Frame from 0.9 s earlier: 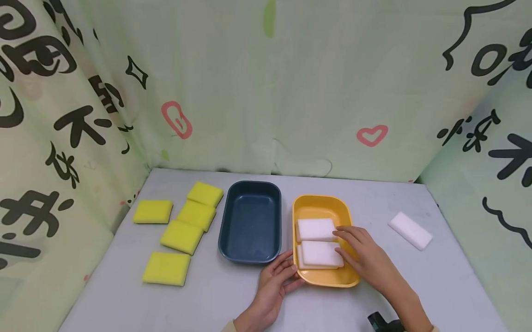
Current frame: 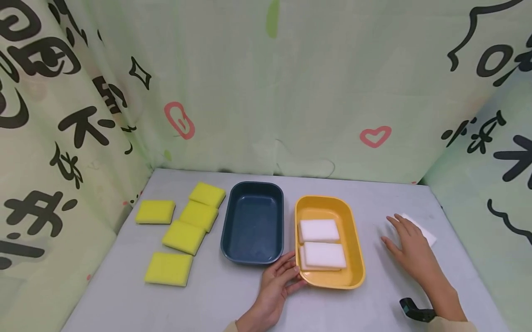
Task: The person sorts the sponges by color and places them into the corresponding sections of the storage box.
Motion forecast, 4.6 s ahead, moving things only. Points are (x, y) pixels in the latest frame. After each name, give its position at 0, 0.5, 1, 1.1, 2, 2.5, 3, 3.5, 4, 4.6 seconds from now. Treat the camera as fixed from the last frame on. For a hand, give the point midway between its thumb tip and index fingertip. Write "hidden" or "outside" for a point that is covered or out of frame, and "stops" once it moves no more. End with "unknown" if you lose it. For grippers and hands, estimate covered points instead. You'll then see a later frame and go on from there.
white sponge: (419, 230) (412, 232) (412, 231) (412, 231) (389, 218) (371, 213) (349, 208) (331, 204) (322, 206) (318, 210)
right hand: (388, 227) (404, 225) (410, 228) (410, 228) (388, 216) (372, 213) (353, 209) (333, 204) (324, 206) (319, 210)

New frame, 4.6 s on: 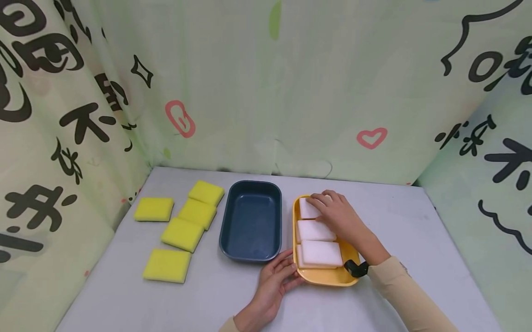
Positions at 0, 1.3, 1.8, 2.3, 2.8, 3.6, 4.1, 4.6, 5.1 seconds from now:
left hand: (302, 255) (302, 254) (305, 254) (304, 256) (304, 269) (266, 267) (238, 257) (208, 257) (192, 267)
right hand: (317, 209) (321, 221) (325, 222) (325, 223) (317, 222) (291, 230) (289, 234) (287, 237) (286, 239)

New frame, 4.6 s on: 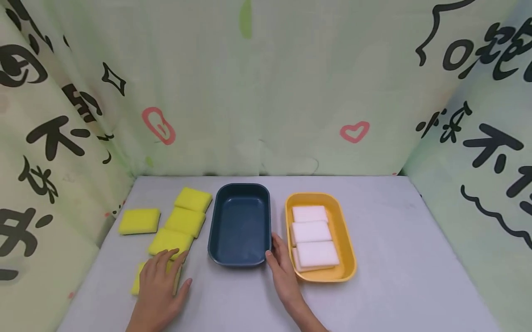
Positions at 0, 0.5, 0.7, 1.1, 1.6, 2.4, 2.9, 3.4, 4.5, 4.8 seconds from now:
yellow sponge: (156, 279) (156, 279) (157, 277) (158, 276) (162, 275) (205, 246) (224, 240) (236, 242) (239, 247) (239, 248)
left hand: (198, 264) (182, 276) (179, 275) (179, 274) (183, 270) (225, 243) (244, 239) (255, 241) (258, 243) (257, 245)

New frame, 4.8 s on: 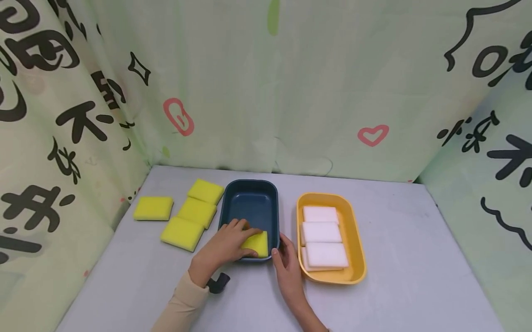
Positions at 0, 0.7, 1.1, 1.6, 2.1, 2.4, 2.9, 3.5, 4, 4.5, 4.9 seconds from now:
yellow sponge: (182, 233) (182, 233) (182, 233) (182, 233) (182, 235) (182, 235) (181, 237) (181, 225) (199, 214) (231, 208) (244, 207)
left hand: (267, 242) (249, 228) (213, 223) (184, 229) (180, 232) (179, 232) (174, 233) (176, 222) (196, 210) (225, 204) (238, 202)

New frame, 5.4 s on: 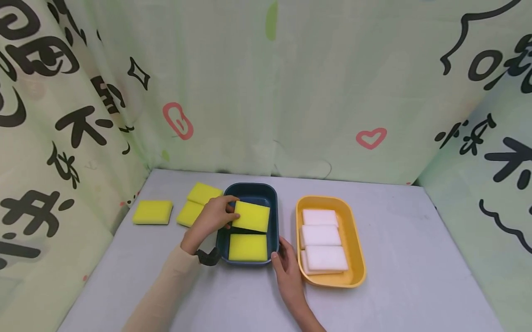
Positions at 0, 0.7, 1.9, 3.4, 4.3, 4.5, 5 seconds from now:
yellow sponge: (192, 215) (192, 215) (192, 215) (197, 220) (198, 224) (198, 217) (211, 200)
left hand: (248, 207) (246, 214) (251, 215) (212, 217) (211, 224) (208, 218) (220, 203)

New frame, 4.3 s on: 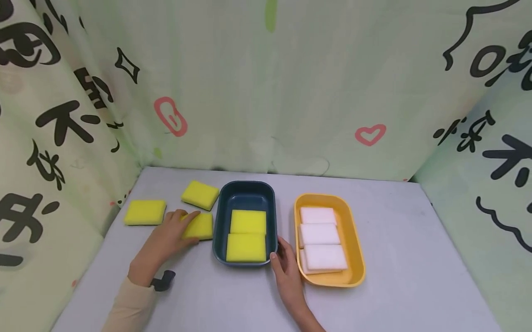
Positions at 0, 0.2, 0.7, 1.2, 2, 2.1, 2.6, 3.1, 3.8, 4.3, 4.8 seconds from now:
yellow sponge: (194, 226) (194, 219) (207, 201) (231, 198) (248, 198) (249, 200) (250, 197) (250, 197) (248, 202) stops
left hand: (207, 224) (204, 218) (216, 202) (239, 200) (256, 200) (258, 201) (257, 198) (258, 198) (257, 203) (256, 206) (241, 193)

